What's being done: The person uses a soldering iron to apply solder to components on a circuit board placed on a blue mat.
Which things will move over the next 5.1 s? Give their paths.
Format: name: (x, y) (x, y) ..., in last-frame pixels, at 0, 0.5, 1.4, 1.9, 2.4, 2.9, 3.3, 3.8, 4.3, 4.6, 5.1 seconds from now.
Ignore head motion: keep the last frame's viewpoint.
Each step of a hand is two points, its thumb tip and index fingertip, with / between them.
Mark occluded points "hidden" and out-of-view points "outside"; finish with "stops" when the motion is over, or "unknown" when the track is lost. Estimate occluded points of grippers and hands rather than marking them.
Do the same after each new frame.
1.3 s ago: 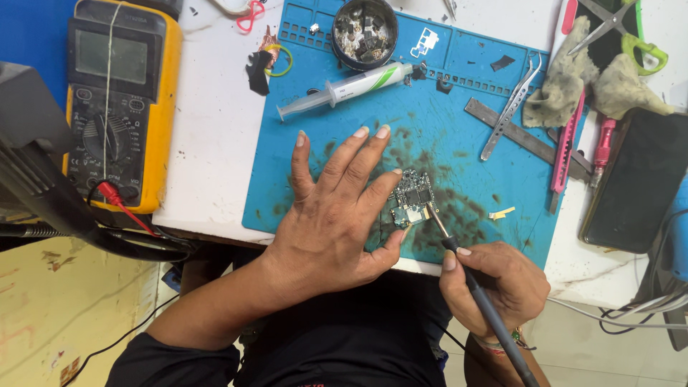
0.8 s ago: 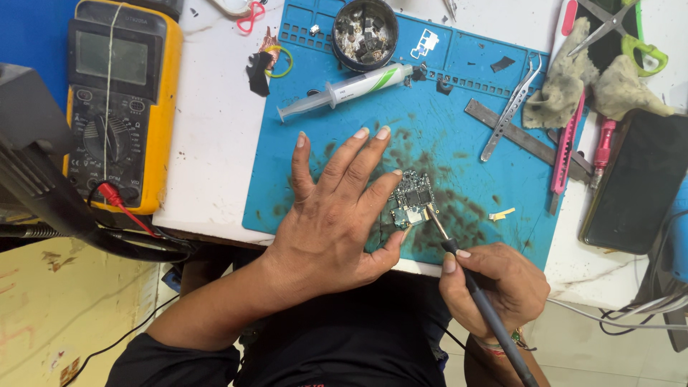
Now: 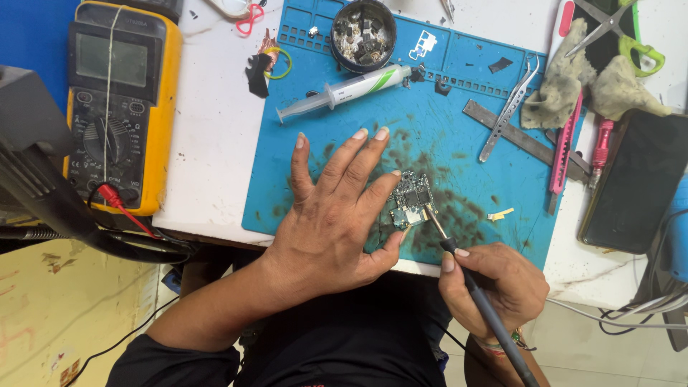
soldering iron with dark handle: (480, 299) (486, 298) (484, 295) (484, 292) (484, 292) (482, 291) (482, 290) (486, 290) stops
small circuit board: (411, 199) (411, 199) (411, 198) (410, 198) (411, 198) (410, 198) (410, 198) (411, 198) (410, 190) (410, 183) (412, 184)
left hand: (401, 239)/(390, 177) (402, 240)/(392, 176) (400, 239)/(392, 176) (400, 240)/(391, 176) (399, 239)/(391, 176) (400, 240)/(390, 176) (400, 239)/(391, 176) (400, 240)/(391, 177) (390, 235)/(396, 173) (384, 221)/(396, 178) (387, 223)/(395, 190)
right hand: (453, 254)/(465, 252) (461, 254)/(474, 253) (457, 250)/(470, 248) (456, 248)/(470, 247) (455, 246)/(468, 245) (453, 244)/(466, 240) (452, 242)/(466, 238) (452, 240)/(466, 235) (461, 242)/(476, 236) (459, 243)/(474, 236) (453, 239)/(471, 232)

